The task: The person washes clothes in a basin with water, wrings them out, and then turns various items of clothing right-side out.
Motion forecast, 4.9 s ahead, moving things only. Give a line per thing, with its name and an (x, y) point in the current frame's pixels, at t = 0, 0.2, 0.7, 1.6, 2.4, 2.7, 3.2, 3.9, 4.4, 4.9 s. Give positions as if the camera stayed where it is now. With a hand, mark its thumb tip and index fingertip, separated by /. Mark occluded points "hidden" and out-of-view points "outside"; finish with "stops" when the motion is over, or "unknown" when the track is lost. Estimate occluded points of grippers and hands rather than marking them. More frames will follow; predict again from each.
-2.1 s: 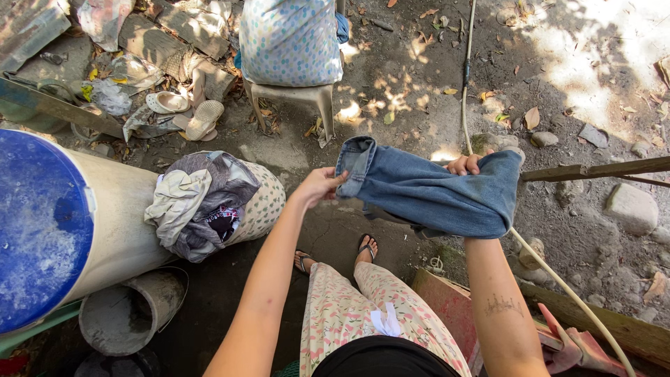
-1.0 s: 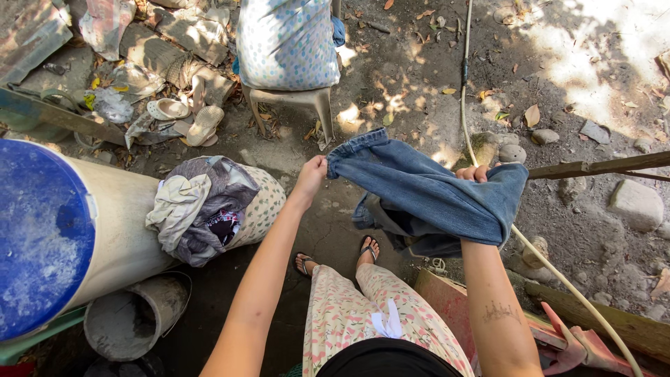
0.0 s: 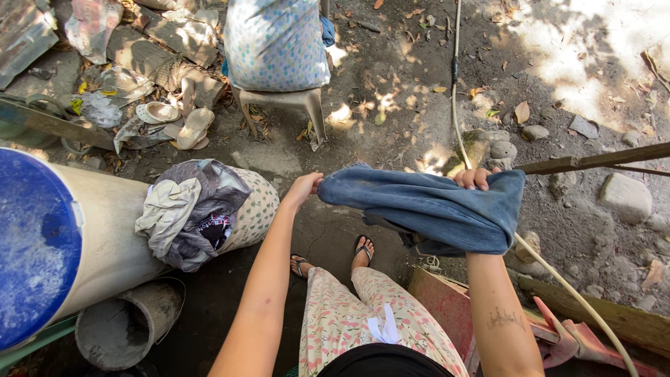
blue denim jeans: (431, 207) (423, 202) (435, 190) (425, 185) (424, 178) (422, 181) (444, 171) (435, 198) (446, 176) (438, 163)
left hand: (322, 169)/(327, 178) (344, 162)/(344, 173) (303, 163)/(305, 165) (386, 140)/(384, 152) (348, 185)/(345, 187) (315, 165)/(319, 168) (346, 190)/(352, 194) (339, 179)/(344, 172) (311, 190)/(321, 177) (360, 188)/(359, 186)
right hand: (496, 169)/(484, 189) (477, 157)/(470, 178) (489, 156)/(477, 162) (473, 151)/(460, 148) (418, 152)/(422, 147) (432, 156)/(435, 148) (463, 151)/(451, 137) (483, 149)/(472, 136) (467, 145)/(453, 132) (460, 139)/(444, 128)

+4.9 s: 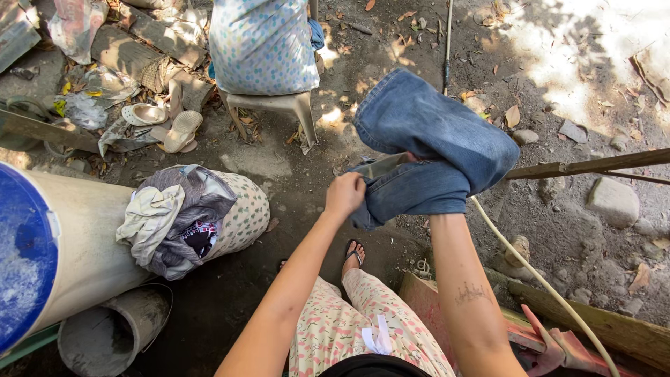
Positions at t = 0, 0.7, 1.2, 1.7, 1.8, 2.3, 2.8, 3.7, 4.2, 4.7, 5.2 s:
blue denim jeans: (440, 157) (440, 174) (439, 166) (445, 163) (435, 166) (447, 193) (452, 177) (435, 189) (457, 186) (458, 186) (456, 197)
left hand: (359, 182)/(359, 179) (328, 177)/(334, 168) (325, 162)/(325, 168) (350, 179)/(337, 171) (359, 182)/(347, 171) (321, 186)/(325, 193) (280, 144)/(296, 144) (331, 181)/(339, 180) (275, 160)/(286, 159) (337, 166)/(337, 160) (289, 172)/(293, 167)
right hand: (463, 132)/(446, 120) (473, 137)/(456, 127) (483, 140)/(464, 131) (462, 147)/(448, 137) (446, 156)/(434, 147) (490, 169)/(479, 158) (508, 154)/(496, 143) (463, 167)/(453, 158) (502, 157)/(491, 147) (488, 164)/(475, 154) (519, 148)/(504, 138)

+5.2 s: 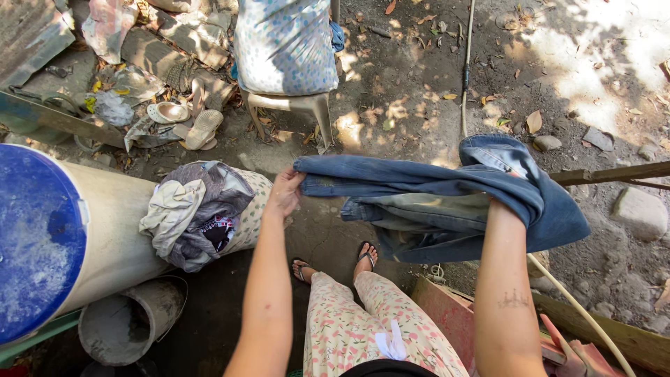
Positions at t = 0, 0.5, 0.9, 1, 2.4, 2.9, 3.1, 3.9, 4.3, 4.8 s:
blue denim jeans: (471, 199) (501, 171) (481, 165) (477, 159) (365, 214) outside (168, 369) outside outside outside
left hand: (303, 171)/(307, 167) (322, 187)/(322, 178) (384, 203)/(381, 176) (378, 198)/(380, 173) (353, 260)/(334, 222) outside outside outside outside outside
right hand: (537, 151)/(521, 140) (526, 148)/(512, 137) (505, 141)/(492, 125) (504, 142)/(491, 125) (350, 228)/(352, 206) (311, 338)/(318, 309) (240, 344)/(234, 304) outside outside outside

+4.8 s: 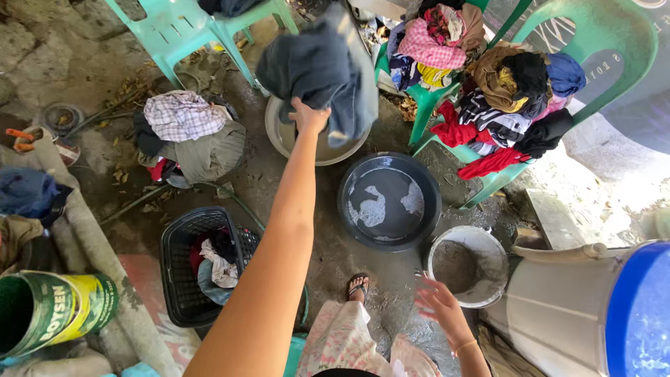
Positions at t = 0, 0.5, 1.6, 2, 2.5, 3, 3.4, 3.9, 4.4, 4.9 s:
blue denim jeans: (316, 75) (334, 133) stops
left hand: (329, 114)/(301, 103) (334, 206)/(335, 206) (320, 243)/(322, 242) (318, 239)/(323, 244) (325, 243)/(322, 235) (373, 223)/(374, 241) (478, 277)/(480, 269) (493, 337)/(494, 340) (504, 359)/(509, 359) outside/(538, 359)
right hand: (426, 292)/(424, 279) (410, 279)/(404, 274) (344, 241)/(339, 251) (363, 239)/(361, 239) (336, 239)/(328, 244) (402, 245)/(388, 242) (491, 316)/(490, 305) outside outside outside

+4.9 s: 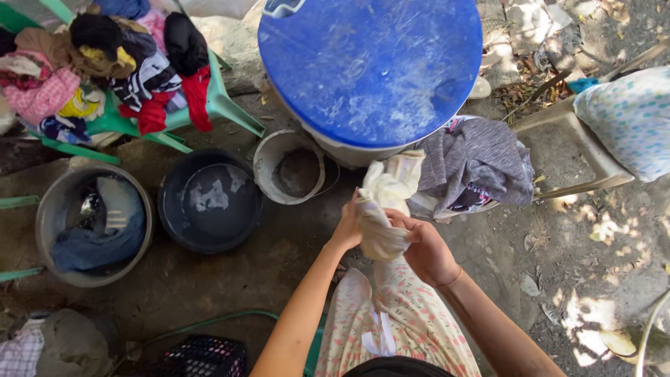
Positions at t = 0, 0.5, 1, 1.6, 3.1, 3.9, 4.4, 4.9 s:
cream garment: (385, 207) (375, 167) (405, 111) (364, 163) (83, 239) (126, 206) stops
grey garment: (476, 162) (476, 162) (476, 162) (476, 162) (476, 162) (476, 162) (458, 157) (455, 153)
left hand: (378, 232)/(357, 190) (344, 212)/(343, 202) (326, 223)/(306, 172) (284, 211)/(285, 184) (78, 269)/(61, 273) (340, 236)/(344, 232) (361, 244)/(365, 243) (384, 204)/(390, 203)
right hand: (407, 237)/(386, 231) (436, 209)/(401, 220) unknown

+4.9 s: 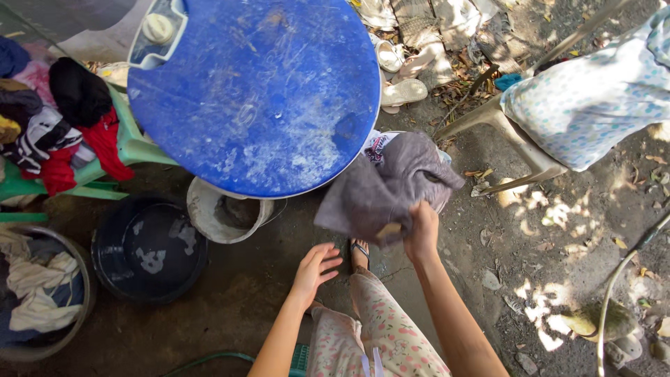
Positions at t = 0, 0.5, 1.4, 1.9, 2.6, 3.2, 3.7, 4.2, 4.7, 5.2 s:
grey garment: (385, 191) (291, 310) (45, 284) stops
dark patterned and white garment: (377, 149) (377, 149) (377, 149) (377, 149) (373, 181) (330, 232) (229, 357) outside (192, 358) outside
left hand: (321, 250)/(331, 245) (280, 300)/(284, 294) (228, 288)/(235, 283) (308, 275)/(314, 271) (309, 273)/(316, 269) (340, 248)/(332, 221) (257, 264)/(253, 268) (235, 301)/(254, 280) (218, 337)/(221, 316) (188, 339)/(191, 320)
right hand: (417, 207)/(413, 213) (298, 327)/(296, 320) (328, 296)/(328, 281) (379, 217)/(375, 208) (386, 218)/(388, 218) (375, 224)/(375, 213) (299, 289)/(275, 280) (261, 298)/(253, 292) (226, 276)/(218, 272) (200, 301)/(188, 301)

